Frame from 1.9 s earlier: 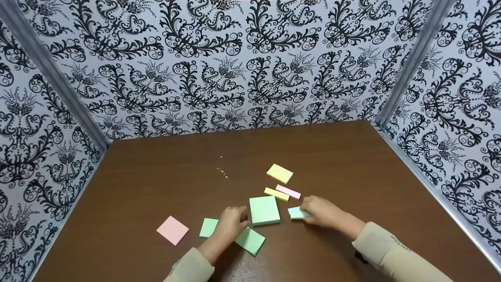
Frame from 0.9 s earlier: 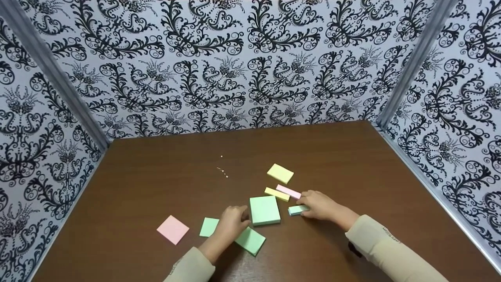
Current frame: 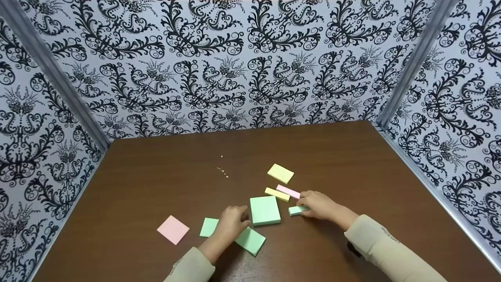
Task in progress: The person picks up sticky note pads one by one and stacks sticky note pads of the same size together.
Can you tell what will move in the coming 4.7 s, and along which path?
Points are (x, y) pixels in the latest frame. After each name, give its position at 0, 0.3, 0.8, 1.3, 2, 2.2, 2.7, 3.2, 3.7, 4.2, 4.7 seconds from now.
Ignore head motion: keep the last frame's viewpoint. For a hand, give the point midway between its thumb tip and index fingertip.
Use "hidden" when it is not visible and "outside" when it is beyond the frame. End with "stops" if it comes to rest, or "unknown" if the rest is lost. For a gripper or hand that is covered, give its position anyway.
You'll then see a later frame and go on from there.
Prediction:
narrow pink sticky note pad: (289, 192) (289, 192) (289, 192) (289, 192) (289, 192) (289, 192) (289, 192) (288, 192) (301, 194) (301, 195) (303, 203)
left hand: (250, 217) (250, 218) (251, 224) (251, 224) (250, 218) (250, 218) (248, 218) (251, 223) (254, 219) (279, 213) (285, 216)
right hand: (301, 213) (302, 213) (302, 213) (301, 216) (300, 216) (300, 216) (298, 196) (299, 198) (311, 198) (308, 199) (308, 206)

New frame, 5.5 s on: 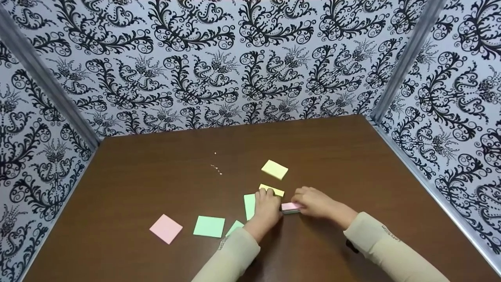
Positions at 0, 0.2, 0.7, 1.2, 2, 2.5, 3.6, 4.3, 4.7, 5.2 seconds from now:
narrow yellow sticky note pad: (272, 190) (272, 190) (272, 190) (272, 190) (272, 190) (272, 190) (284, 192) (293, 202) stops
left hand: (280, 210) (281, 210) (281, 211) (280, 209) (280, 211) (261, 206) (248, 211) stops
right hand: (298, 208) (301, 207) (308, 209) (308, 210) (308, 210) (292, 193) (292, 196) (300, 206) stops

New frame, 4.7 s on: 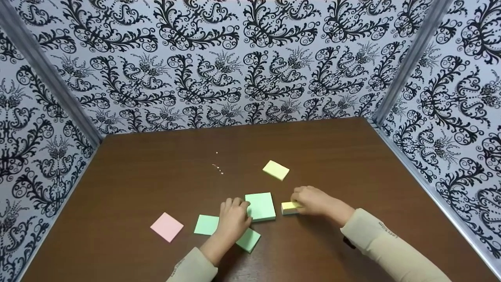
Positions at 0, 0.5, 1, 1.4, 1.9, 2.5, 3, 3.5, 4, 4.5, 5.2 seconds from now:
left hand: (251, 213) (250, 213) (249, 214) (249, 214) (247, 214) (246, 215) (246, 215) (245, 215) (244, 214) (237, 224) (240, 236)

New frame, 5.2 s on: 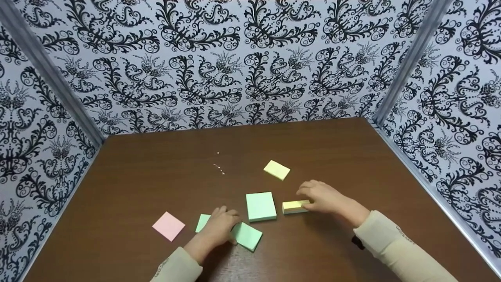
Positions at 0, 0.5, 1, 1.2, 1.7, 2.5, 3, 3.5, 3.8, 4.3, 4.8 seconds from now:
rectangular green sticky note pad: (246, 236) (252, 233) (259, 233) stops
rectangular yellow sticky note pad: (276, 170) (276, 170) (276, 170) (276, 170) (276, 170) (275, 170) (284, 176) (294, 180) (299, 182) (289, 176) (263, 233)
left hand: (241, 236) (245, 239) (251, 241) (251, 242) (247, 240) stops
right hand: (302, 202) (294, 207) (293, 203) (294, 199) (296, 185) (281, 183) (292, 188) unknown

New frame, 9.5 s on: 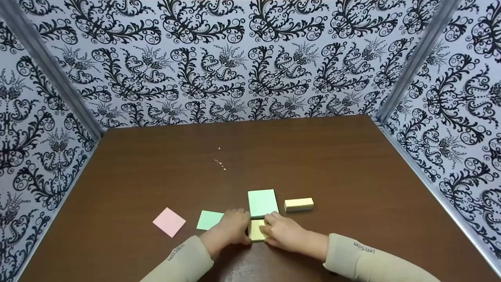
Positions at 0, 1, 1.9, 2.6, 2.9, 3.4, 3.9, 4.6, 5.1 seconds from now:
thin rectangular green sticky note pad: (211, 221) hidden (217, 225) (234, 227) (248, 231) (257, 231) (264, 230) (265, 230) (268, 229)
left hand: (250, 237) (235, 224) (212, 229) (229, 230) (245, 233) (253, 236) (258, 238) (259, 237) (262, 235)
right hand: (265, 237) (276, 237) (278, 238) (278, 238) (277, 239) (276, 239) (279, 238) (281, 238) (283, 239)

